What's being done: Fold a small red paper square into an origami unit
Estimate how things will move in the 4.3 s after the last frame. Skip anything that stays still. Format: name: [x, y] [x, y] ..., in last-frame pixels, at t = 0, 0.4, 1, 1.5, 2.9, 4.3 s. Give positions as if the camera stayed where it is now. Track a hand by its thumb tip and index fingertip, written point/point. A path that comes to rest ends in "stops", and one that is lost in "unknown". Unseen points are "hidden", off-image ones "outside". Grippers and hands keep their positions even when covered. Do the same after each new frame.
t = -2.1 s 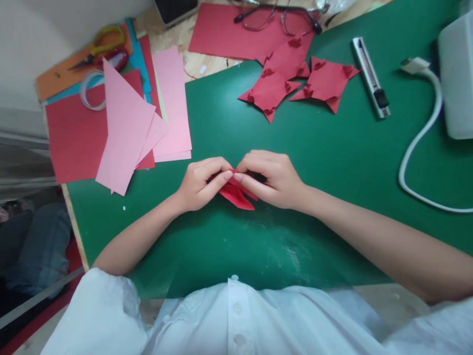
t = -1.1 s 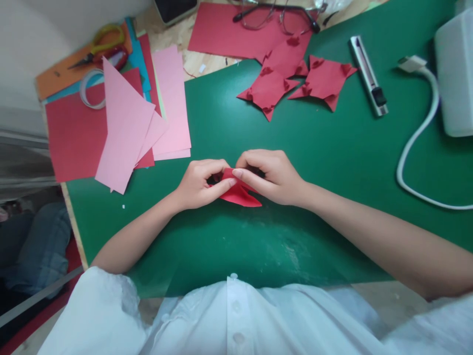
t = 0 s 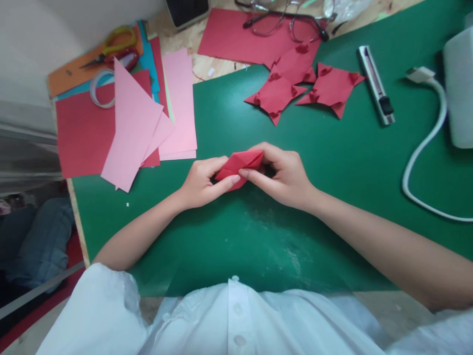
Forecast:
partly folded red origami paper: [239, 169] [238, 169] [239, 170] [242, 175] [239, 184] [243, 179]
left hand: [241, 177]/[229, 179] [242, 177]/[230, 180] [240, 175]/[232, 179] [240, 180]/[233, 185] [235, 169]/[239, 176] [241, 170]/[241, 171]
right hand: [238, 168]/[240, 164] [240, 164]/[238, 166] [246, 162]/[240, 158] [249, 164]/[236, 155] [240, 176]/[236, 171] [244, 165]/[239, 162]

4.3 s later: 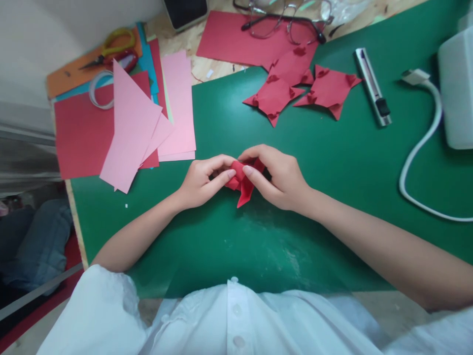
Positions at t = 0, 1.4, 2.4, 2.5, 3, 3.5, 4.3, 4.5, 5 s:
partly folded red origami paper: [242, 180] [252, 193] [244, 191] stops
left hand: [240, 171]/[240, 173] [250, 190]/[246, 161] [244, 177]/[238, 167] [242, 177]/[238, 167] [239, 177]/[238, 167] [244, 189]/[238, 168] [243, 183]/[238, 168] stops
right hand: [243, 166]/[237, 164] [245, 160]/[248, 166] [241, 166]/[244, 172] [241, 166]/[244, 172] [240, 166]/[242, 171] [240, 167]/[243, 172] stops

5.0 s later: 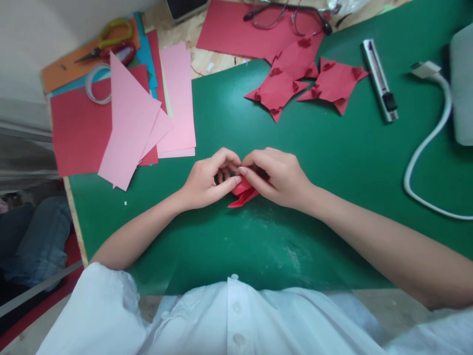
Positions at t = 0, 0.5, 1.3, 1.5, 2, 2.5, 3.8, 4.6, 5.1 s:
left hand: [242, 178]/[238, 168] [242, 177]/[237, 169] [240, 177]/[237, 172] [239, 176]/[236, 174] [238, 176]/[235, 174] [238, 177]/[235, 175] [251, 190]/[242, 183] [244, 177]/[235, 172] [247, 185]/[238, 174]
right hand: [239, 168]/[243, 172] [239, 168]/[244, 173] [239, 170]/[243, 174] [239, 170]/[243, 174] [239, 170]/[243, 174] [239, 171]/[243, 175] [246, 157]/[248, 168] [239, 164]/[250, 178] [240, 164]/[249, 180]

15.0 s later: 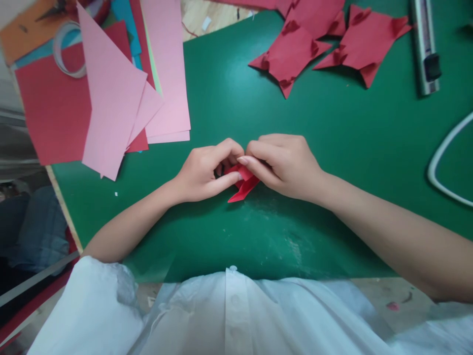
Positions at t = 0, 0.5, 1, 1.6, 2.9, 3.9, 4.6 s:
left hand: [241, 173]/[239, 167] [246, 175]/[240, 166] [247, 173]/[239, 168] [247, 164]/[238, 155] [247, 167]/[236, 160] [251, 180]/[240, 174] [246, 174]/[241, 176]
right hand: [237, 156]/[254, 168] [238, 156]/[255, 168] [237, 157]/[253, 169] [238, 150]/[250, 167] [232, 168]/[256, 172] [245, 175]/[270, 178] [242, 174]/[268, 178]

